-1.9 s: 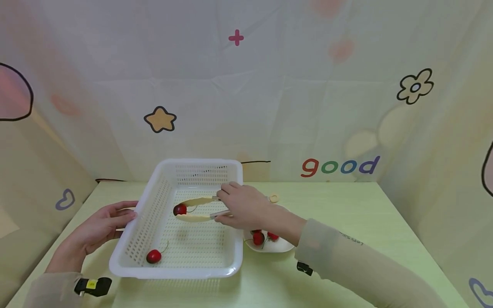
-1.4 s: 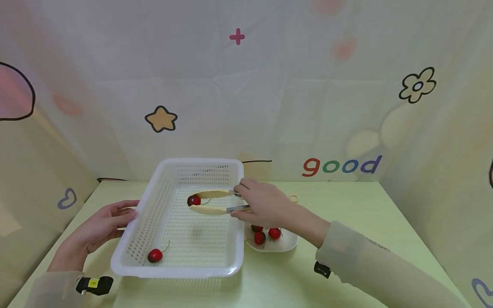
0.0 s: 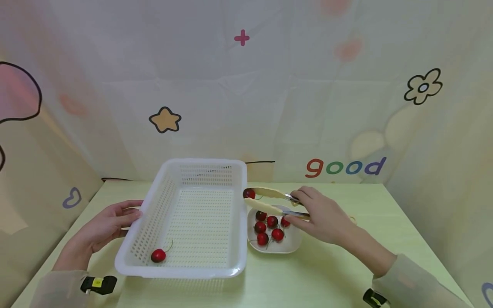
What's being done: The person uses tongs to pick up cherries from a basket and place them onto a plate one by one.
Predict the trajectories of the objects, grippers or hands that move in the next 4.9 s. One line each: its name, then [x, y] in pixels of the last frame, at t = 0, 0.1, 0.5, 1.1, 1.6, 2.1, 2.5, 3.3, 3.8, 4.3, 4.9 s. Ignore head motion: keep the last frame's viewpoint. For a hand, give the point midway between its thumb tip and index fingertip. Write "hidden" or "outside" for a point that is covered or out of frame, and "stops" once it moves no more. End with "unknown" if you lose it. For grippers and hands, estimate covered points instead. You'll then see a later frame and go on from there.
cream-tipped metal tongs: [290, 205] [295, 206] [306, 216] [308, 230] [309, 231] [306, 223] [300, 215] [268, 208] [237, 211] [213, 222] [200, 238]
red cherry: [249, 194] [254, 194] [266, 205] [270, 223] [271, 228] [271, 232] stops
right hand: [288, 204] [292, 206] [302, 214] [304, 226] [305, 228] [303, 221] [298, 213] [268, 208] [242, 209] [220, 221] [209, 235]

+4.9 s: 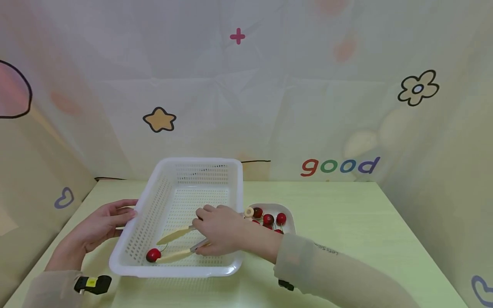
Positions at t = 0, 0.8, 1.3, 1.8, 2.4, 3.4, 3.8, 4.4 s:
cream-tipped metal tongs: [196, 237] [188, 244] [187, 243] [194, 232] [216, 221] [265, 201] [290, 206] [307, 230]
red cherry: [153, 255] [156, 257] [155, 253] [161, 242] [179, 225] [226, 197] [250, 199] [269, 222]
right hand: [205, 234] [197, 241] [196, 238] [203, 229] [222, 218] [266, 203] [287, 206] [304, 228]

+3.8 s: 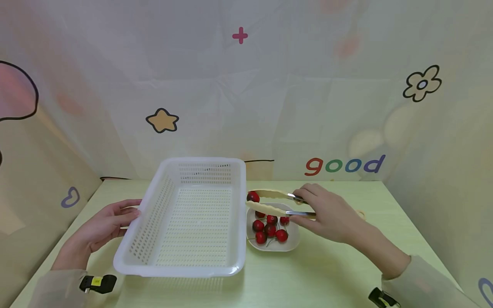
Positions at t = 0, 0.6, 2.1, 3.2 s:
cream-tipped metal tongs: [293, 205] [311, 230] [317, 237] [339, 233]
red cherry: [253, 198] [272, 222] [273, 243] [273, 243]
right hand: [290, 205] [308, 228] [313, 234] [330, 226]

